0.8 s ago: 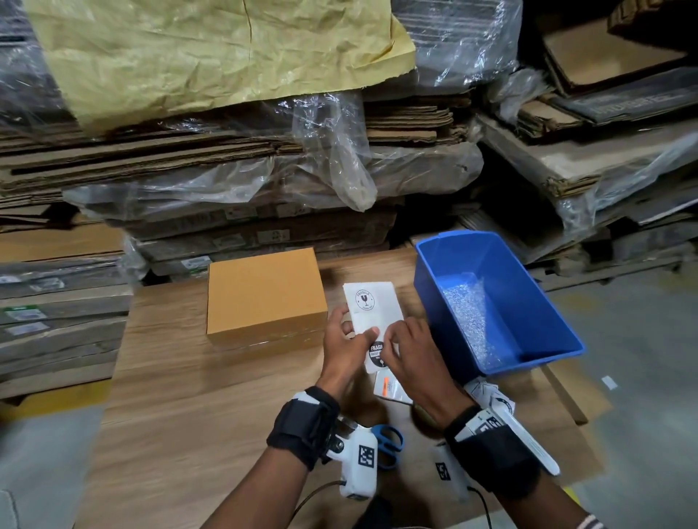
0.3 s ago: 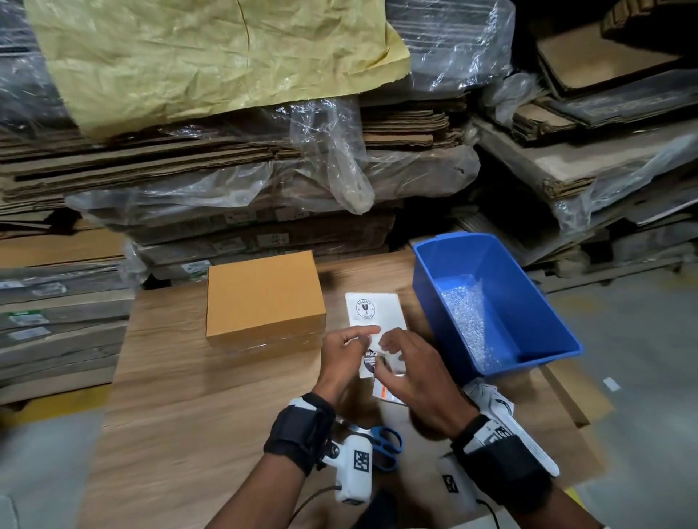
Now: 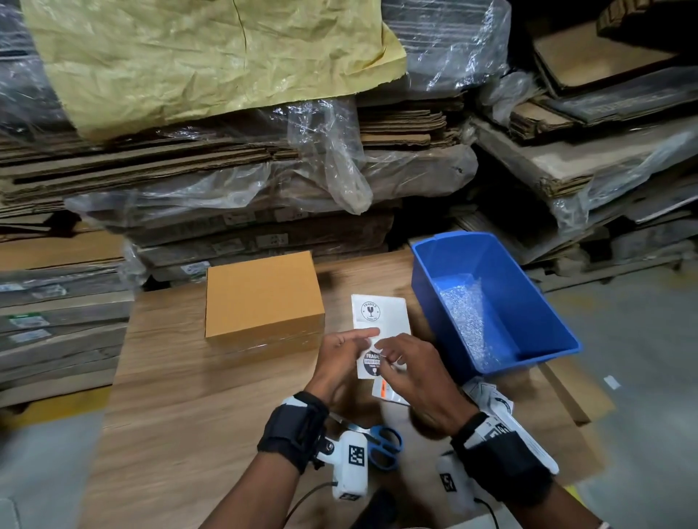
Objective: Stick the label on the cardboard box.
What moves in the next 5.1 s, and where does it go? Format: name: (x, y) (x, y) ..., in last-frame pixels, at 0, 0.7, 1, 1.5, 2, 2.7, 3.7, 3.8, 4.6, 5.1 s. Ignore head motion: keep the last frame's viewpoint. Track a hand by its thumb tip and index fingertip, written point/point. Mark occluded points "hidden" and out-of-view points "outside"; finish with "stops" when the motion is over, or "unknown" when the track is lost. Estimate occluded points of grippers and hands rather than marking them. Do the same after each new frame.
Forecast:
white label backing sheet: (382, 329) (383, 336) (400, 322) (400, 330) stops
black and white fragile label: (373, 362) (413, 372) (420, 348) (363, 303) (296, 262) stops
left hand: (365, 346)/(378, 333) (371, 344)/(381, 329) (387, 339)/(399, 322) (340, 309)/(352, 304) (280, 276)/(272, 250) (284, 280)/(284, 261) (283, 279)/(280, 260) (282, 279)/(276, 255) (285, 276)/(289, 260) (282, 284)/(291, 279)
right hand: (382, 362)/(376, 355) (402, 364)/(396, 366) (426, 352)/(428, 345) (367, 304)/(370, 289) (296, 257)/(306, 246) (287, 257)/(303, 243) (302, 277)/(294, 259) (288, 281)/(279, 265) (292, 268)/(291, 252) (294, 277)/(290, 261)

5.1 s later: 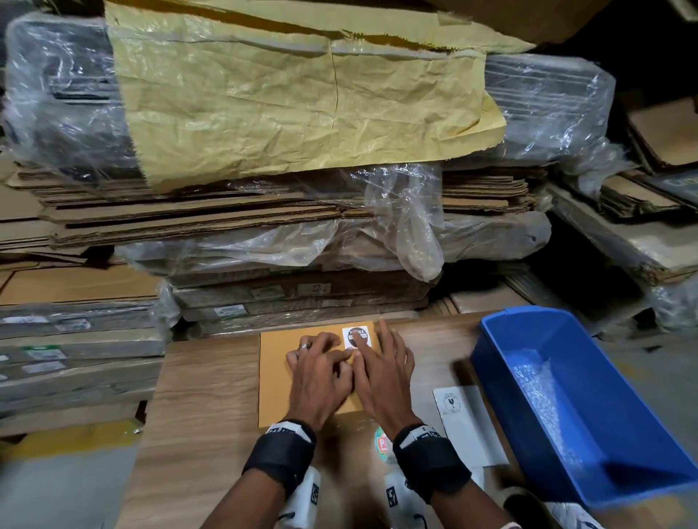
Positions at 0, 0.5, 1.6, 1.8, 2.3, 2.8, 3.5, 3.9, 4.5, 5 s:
brown cardboard box: (322, 374) (322, 374) (327, 374) (328, 377) (326, 379) (315, 404) (310, 423) (309, 425) (307, 420) (309, 430)
black and white fragile label: (357, 337) (357, 337) (357, 336) (357, 338) (358, 338) (361, 398) (359, 470) stops
left hand: (345, 364)/(354, 356) (350, 348)/(343, 333) (352, 332)/(339, 317) (349, 341)/(341, 318) (323, 351)/(294, 329) (302, 419)/(276, 386) (337, 521)/(301, 424) (316, 462)/(291, 404) (305, 458)/(244, 408) (303, 468)/(244, 411)
right hand: (360, 357)/(353, 333) (362, 359)/(369, 335) (361, 342)/(370, 316) (368, 348)/(373, 318) (366, 363)/(361, 326) (363, 396)/(368, 373) (370, 464)/(363, 429) (335, 463)/(331, 405) (316, 428)/(373, 379) (341, 437)/(354, 405)

